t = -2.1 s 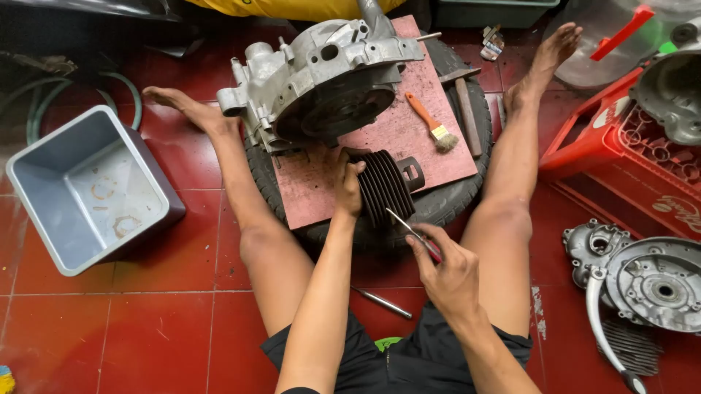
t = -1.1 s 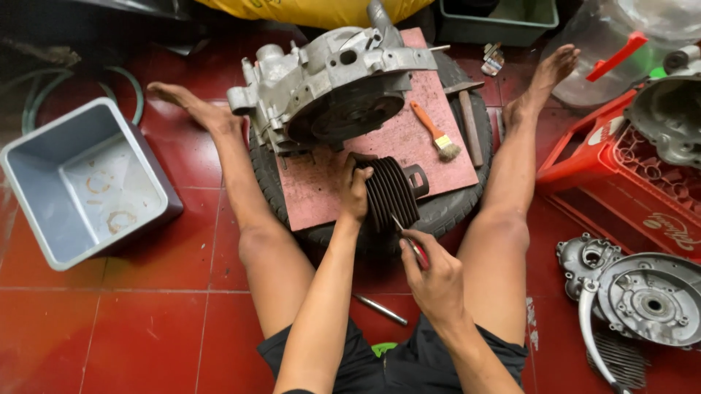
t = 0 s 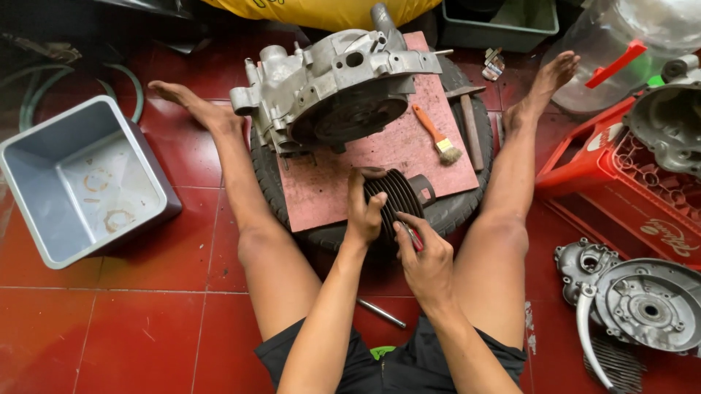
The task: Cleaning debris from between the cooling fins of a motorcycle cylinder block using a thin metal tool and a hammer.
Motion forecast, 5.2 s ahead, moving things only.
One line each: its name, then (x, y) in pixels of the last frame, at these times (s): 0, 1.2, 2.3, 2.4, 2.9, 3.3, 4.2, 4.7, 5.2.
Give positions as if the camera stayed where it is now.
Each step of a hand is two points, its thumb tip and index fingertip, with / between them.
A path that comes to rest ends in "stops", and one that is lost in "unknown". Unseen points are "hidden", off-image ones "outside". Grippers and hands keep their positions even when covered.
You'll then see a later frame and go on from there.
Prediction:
dark finned cylinder block: (395, 201) (390, 199) (392, 203) (392, 200) (395, 185) (400, 180) (400, 181) (405, 189) (410, 191)
red-handled screwdriver: (409, 230) (439, 233) (407, 265) (408, 266) (413, 253) (407, 235) (420, 232) (436, 231) (442, 226)
left hand: (387, 191)/(385, 172) (377, 178)/(384, 166) (380, 187)/(383, 170) (373, 178)/(378, 164) (377, 147)/(385, 143) (413, 162)/(409, 150) (412, 151)/(408, 147) (420, 166)/(415, 159) (427, 164)/(422, 161)
right hand: (397, 226)/(395, 216) (429, 235)/(431, 229) (402, 270)/(405, 257) (403, 272)/(407, 258) (407, 259)/(411, 250) (400, 237)/(406, 234) (414, 234)/(414, 233) (425, 227)/(432, 229) (428, 226)/(436, 234)

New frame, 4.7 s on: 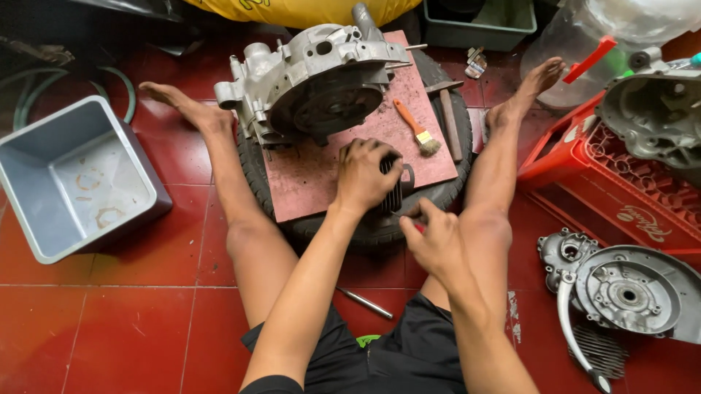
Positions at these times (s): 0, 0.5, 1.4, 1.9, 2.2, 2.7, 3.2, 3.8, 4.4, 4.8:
dark finned cylinder block: (387, 186) (392, 188) (394, 184) (394, 184) (394, 186) (393, 183) (392, 186) (379, 180) (371, 176) (371, 177)
red-handled screwdriver: (415, 224) (421, 220) (427, 235) (414, 228) (426, 233) (414, 231) (421, 237) (444, 202) (411, 187) (419, 212)
left hand: (399, 164)/(395, 157) (407, 162)/(402, 159) (410, 151)/(403, 149) (410, 152)/(403, 149) (411, 151)/(405, 149) (409, 151)/(403, 150) (408, 152)/(402, 151) (382, 153)/(382, 148) (371, 140)/(371, 140) (373, 139)/(373, 138)
right hand: (404, 221)/(411, 222) (408, 221)/(416, 228) (419, 233)/(415, 229) (409, 226)/(407, 223) (419, 227)/(417, 223) (410, 228)/(407, 225) (415, 236)/(414, 232) (453, 188)/(440, 190) (402, 175)/(414, 177) (421, 200)/(428, 205)

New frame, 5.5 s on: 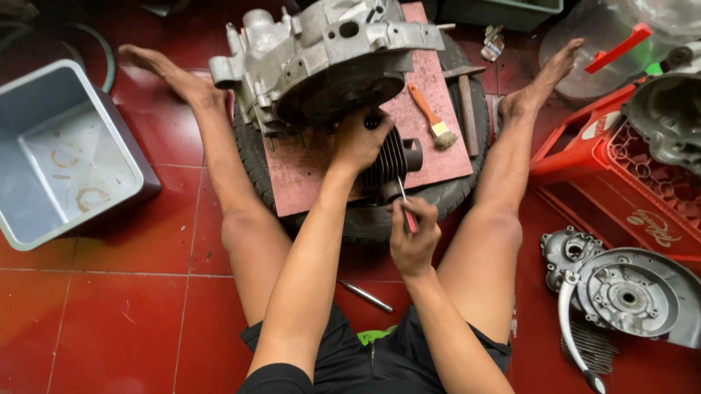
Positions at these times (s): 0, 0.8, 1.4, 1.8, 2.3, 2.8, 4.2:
dark finned cylinder block: (387, 159) (386, 158) (386, 159) (384, 158) (384, 158) (385, 160) (390, 177)
red-handled screwdriver: (406, 206) (433, 204) (421, 210) (424, 214) (428, 210) (428, 211) (418, 239)
left hand: (392, 121)/(387, 120) (391, 120)/(385, 120) (391, 119)/(386, 120) (389, 119)/(385, 119) (391, 119)/(385, 119) (392, 120)/(385, 120) (389, 156)/(361, 136)
right hand: (395, 199)/(402, 201) (434, 187)/(431, 207) (414, 190)/(407, 212) (420, 194)/(410, 215) (423, 191)/(417, 217) (425, 196)/(419, 216) (412, 220)/(414, 225)

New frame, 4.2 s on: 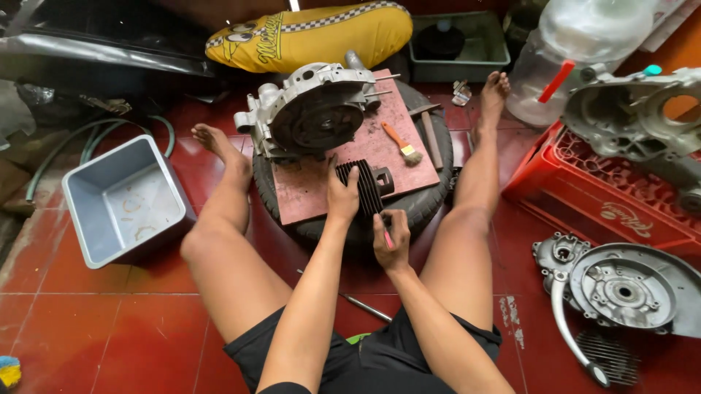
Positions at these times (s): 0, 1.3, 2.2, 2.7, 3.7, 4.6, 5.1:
dark finned cylinder block: (363, 187) (352, 193) (347, 181) (356, 182) (366, 178) (356, 180) (357, 180)
red-handled screwdriver: (384, 230) (382, 196) (375, 200) (380, 179) (405, 213) (374, 195) (373, 197)
left hand: (357, 168)/(337, 157) (351, 173)/(336, 160) (342, 168)/(328, 155) (357, 170)/(339, 153) (363, 164)/(356, 151) (352, 167)/(347, 161) (353, 167)/(346, 162)
right hand: (377, 214)/(380, 219) (371, 198)/(379, 195) (372, 199)/(371, 192) (380, 188)/(382, 174) (405, 197)/(391, 211) (365, 184)/(368, 208) (365, 187)/(369, 213)

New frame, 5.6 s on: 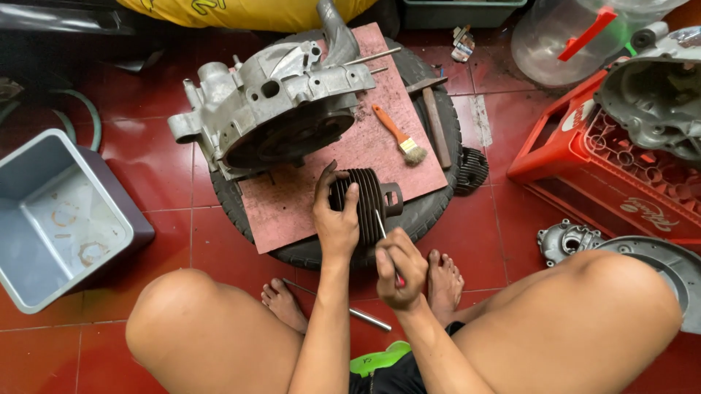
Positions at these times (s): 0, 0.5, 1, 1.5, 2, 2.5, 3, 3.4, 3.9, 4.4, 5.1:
red-handled screwdriver: (389, 252) (381, 239) (380, 239) (394, 248) (394, 243) (392, 245) (385, 234) (388, 241) (391, 244) (389, 244) (410, 235)
right hand: (379, 245)/(376, 267) (369, 228)/(372, 255) (365, 232)/(369, 255) (390, 238)/(386, 266) (395, 244)/(385, 260) (388, 240)/(381, 259) (380, 228)/(370, 242) (380, 230)/(373, 248) (382, 223)/(379, 247) (381, 226)/(382, 250) (411, 228)/(402, 251)

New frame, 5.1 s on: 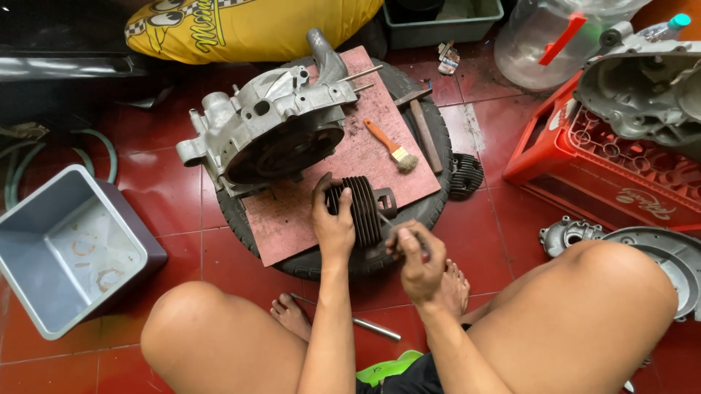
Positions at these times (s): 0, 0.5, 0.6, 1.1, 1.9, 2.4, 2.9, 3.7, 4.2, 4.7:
dark finned cylinder block: (358, 208) (360, 207) (360, 207) (361, 212) (388, 215) (386, 216) (370, 217) (330, 205) (334, 217) (327, 231)
red-handled screwdriver: (403, 235) (389, 241) (389, 239) (393, 234) (438, 228) (439, 231) (452, 209) (401, 222) (388, 207) (373, 211)
left hand: (349, 190)/(342, 184) (351, 191)/(343, 184) (350, 192)/(343, 185) (357, 203)/(349, 195) (402, 212)/(381, 179) (405, 220)/(374, 176) (382, 215)/(345, 178) (343, 208)/(302, 178) (341, 233)/(303, 189) (286, 219)/(287, 196)
right hand: (403, 228)/(398, 251) (380, 230)/(377, 249) (381, 227)/(378, 246) (375, 211)/(377, 233) (435, 205)/(430, 228) (445, 210)/(436, 230) (468, 198)/(455, 223) (387, 201)/(382, 220) (380, 200)/(371, 197) (359, 202)/(357, 210)

